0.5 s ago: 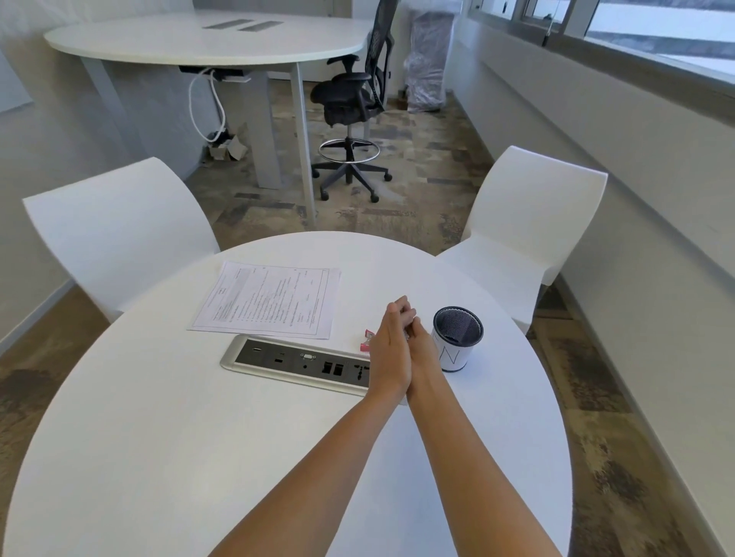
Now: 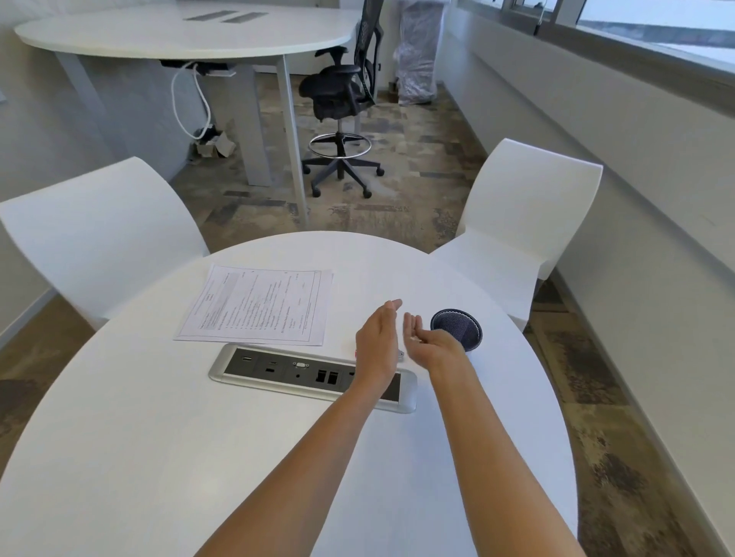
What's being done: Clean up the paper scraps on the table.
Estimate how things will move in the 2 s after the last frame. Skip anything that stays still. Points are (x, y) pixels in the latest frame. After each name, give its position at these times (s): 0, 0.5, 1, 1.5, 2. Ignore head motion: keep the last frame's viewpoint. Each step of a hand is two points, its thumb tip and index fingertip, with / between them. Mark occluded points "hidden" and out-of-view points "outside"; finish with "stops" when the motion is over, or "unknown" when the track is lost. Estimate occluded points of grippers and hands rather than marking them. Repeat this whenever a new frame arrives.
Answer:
left hand: (388, 304)/(402, 300) (347, 368)/(345, 354) (341, 388)/(337, 394) (334, 400)/(325, 386) (317, 426)/(309, 409)
right hand: (413, 332)/(408, 318) (458, 315)/(455, 312) (454, 323)/(453, 325) (457, 327)/(450, 329) (450, 329)/(449, 340)

